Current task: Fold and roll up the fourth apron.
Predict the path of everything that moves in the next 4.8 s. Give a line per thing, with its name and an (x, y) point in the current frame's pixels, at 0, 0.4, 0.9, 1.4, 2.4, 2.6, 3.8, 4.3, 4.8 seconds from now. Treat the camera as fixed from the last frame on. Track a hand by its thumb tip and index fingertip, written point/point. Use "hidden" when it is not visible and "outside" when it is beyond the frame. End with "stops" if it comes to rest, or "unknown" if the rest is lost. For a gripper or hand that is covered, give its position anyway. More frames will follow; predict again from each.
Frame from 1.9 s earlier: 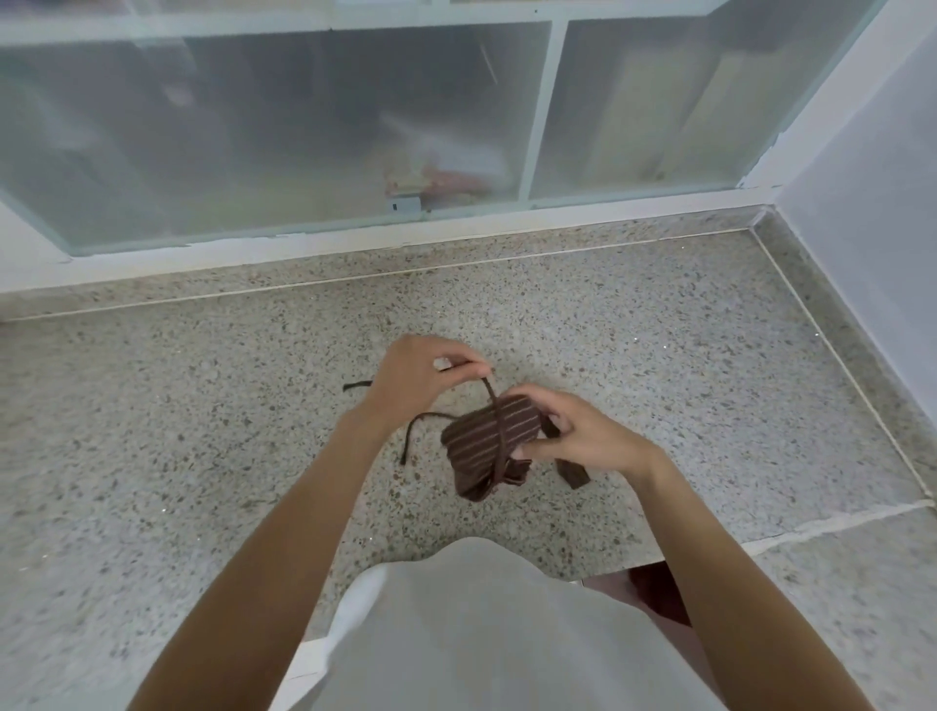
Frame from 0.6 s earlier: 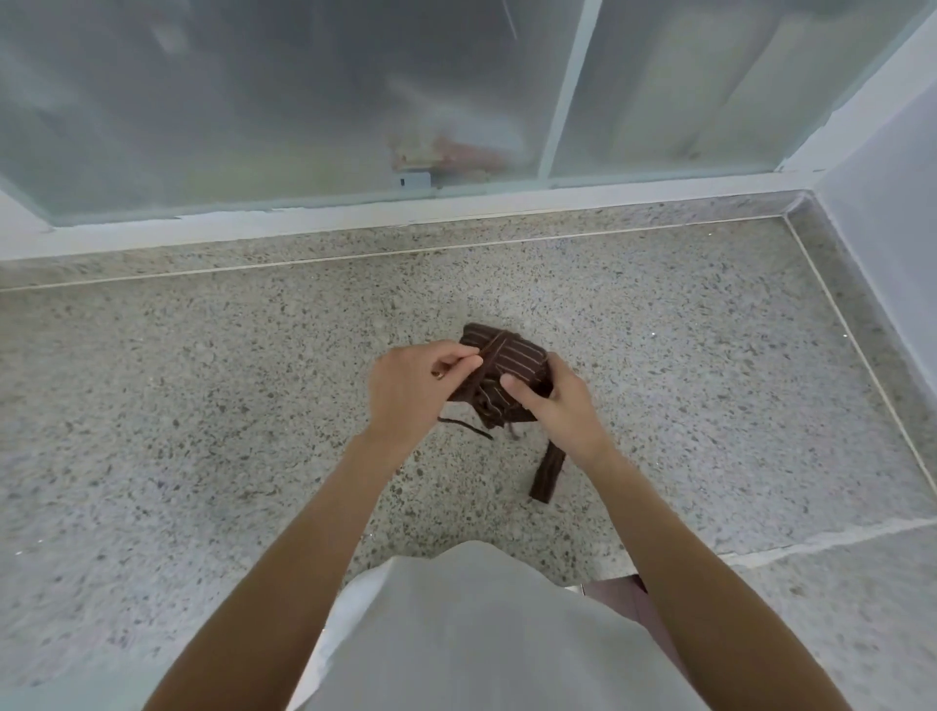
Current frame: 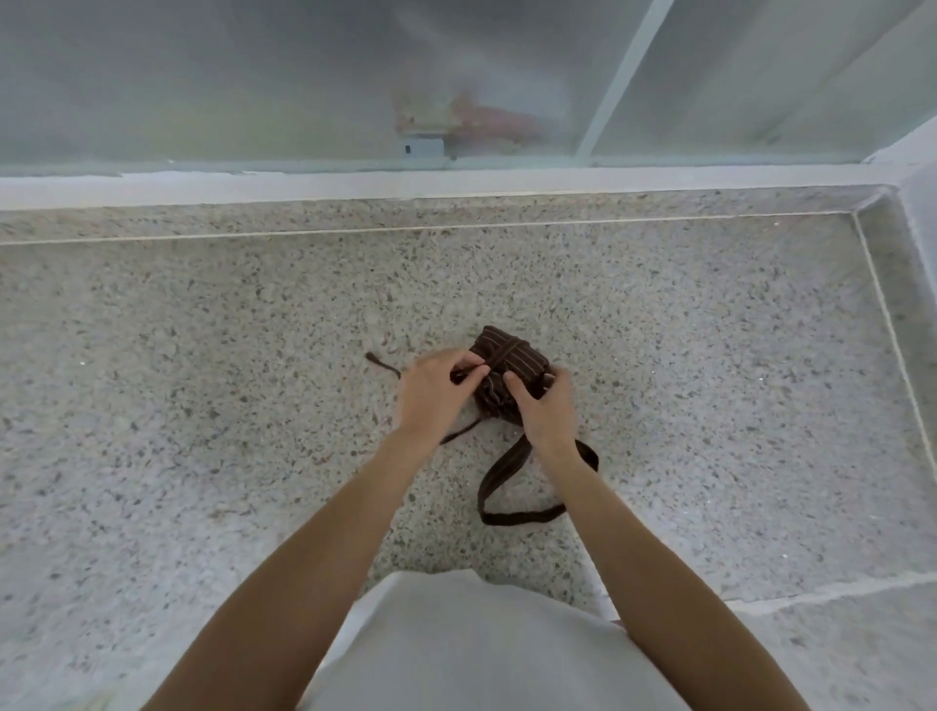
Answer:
brown striped apron: (507, 372) (496, 375) (515, 362) (498, 388) (461, 441) (456, 450) (462, 446) (463, 456) (449, 440)
left hand: (486, 367)/(482, 364) (460, 377)/(465, 364) (476, 413)/(465, 395) (441, 382)/(440, 377) (426, 436)/(426, 425) (421, 431)/(423, 427) (435, 442)/(432, 441) (441, 435)/(425, 429) (426, 424)/(430, 414)
right hand: (507, 372)/(535, 369) (483, 369)/(481, 361) (497, 404)/(474, 393) (492, 387)/(487, 376) (440, 430)/(426, 423) (436, 430)/(421, 432) (435, 406)/(431, 410) (442, 433)/(436, 426) (434, 414)/(430, 405)

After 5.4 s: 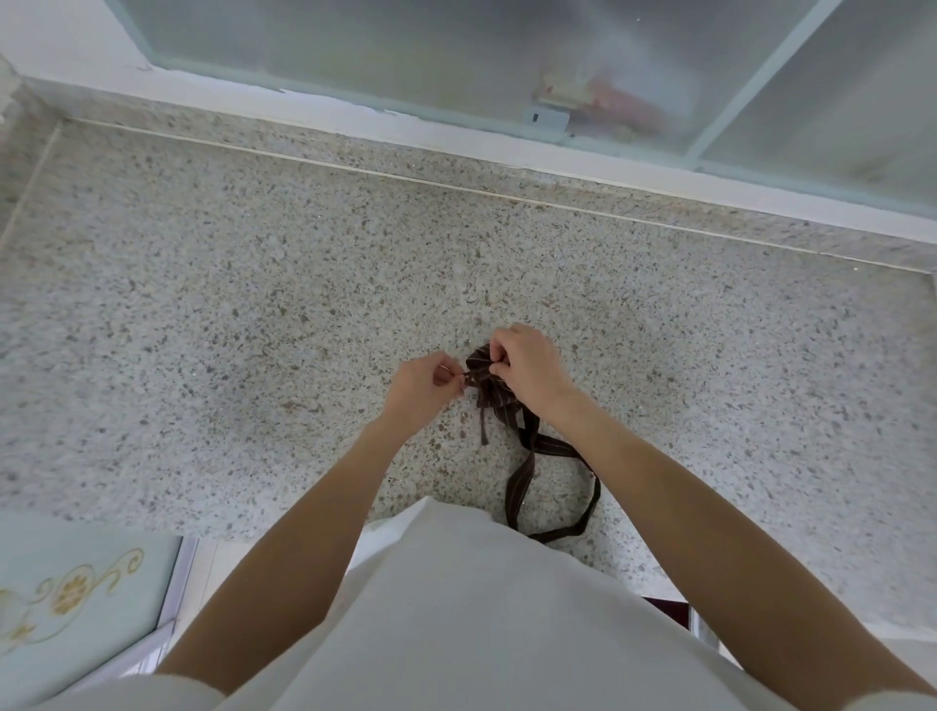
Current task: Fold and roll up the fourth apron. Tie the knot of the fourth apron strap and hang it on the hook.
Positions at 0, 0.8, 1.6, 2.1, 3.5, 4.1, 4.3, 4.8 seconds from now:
brown striped apron: (495, 381) (504, 378) (514, 399) outside hidden hidden hidden hidden
left hand: (459, 379)/(459, 378) (455, 390)/(447, 381) (543, 512)/(557, 498) outside unknown
right hand: (494, 363)/(496, 358) (535, 379)/(536, 363) (609, 586)/(601, 577) outside unknown

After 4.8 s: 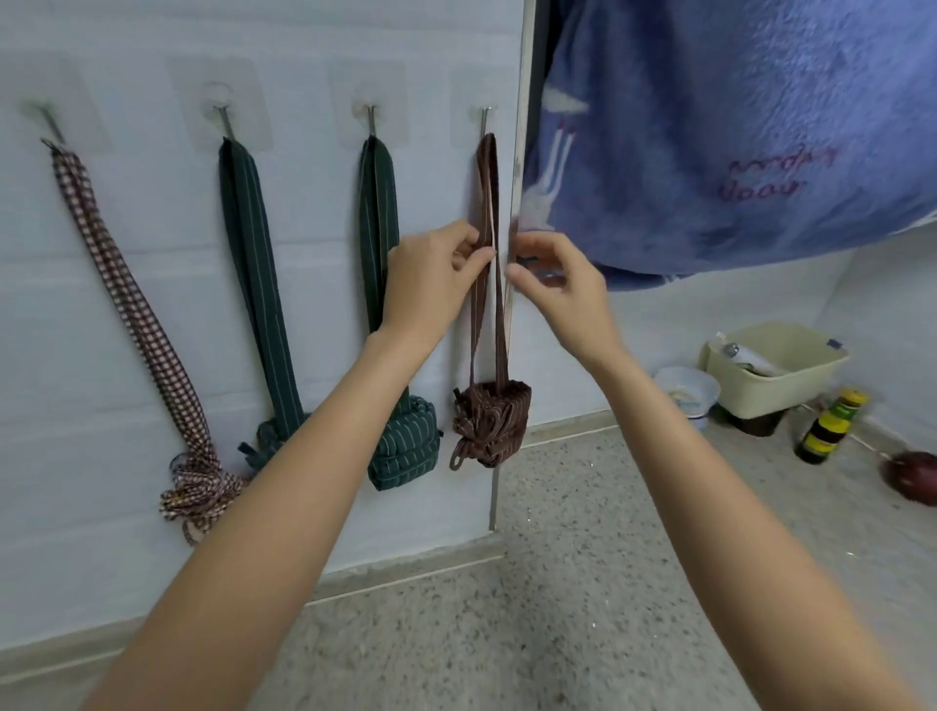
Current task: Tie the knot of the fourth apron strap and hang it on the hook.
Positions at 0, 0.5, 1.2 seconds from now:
left hand: (490, 246)/(477, 245) (491, 374)/(482, 379) (496, 379)/(485, 386)
right hand: (505, 269)/(515, 248) (451, 417)/(526, 383) (448, 426)/(515, 394)

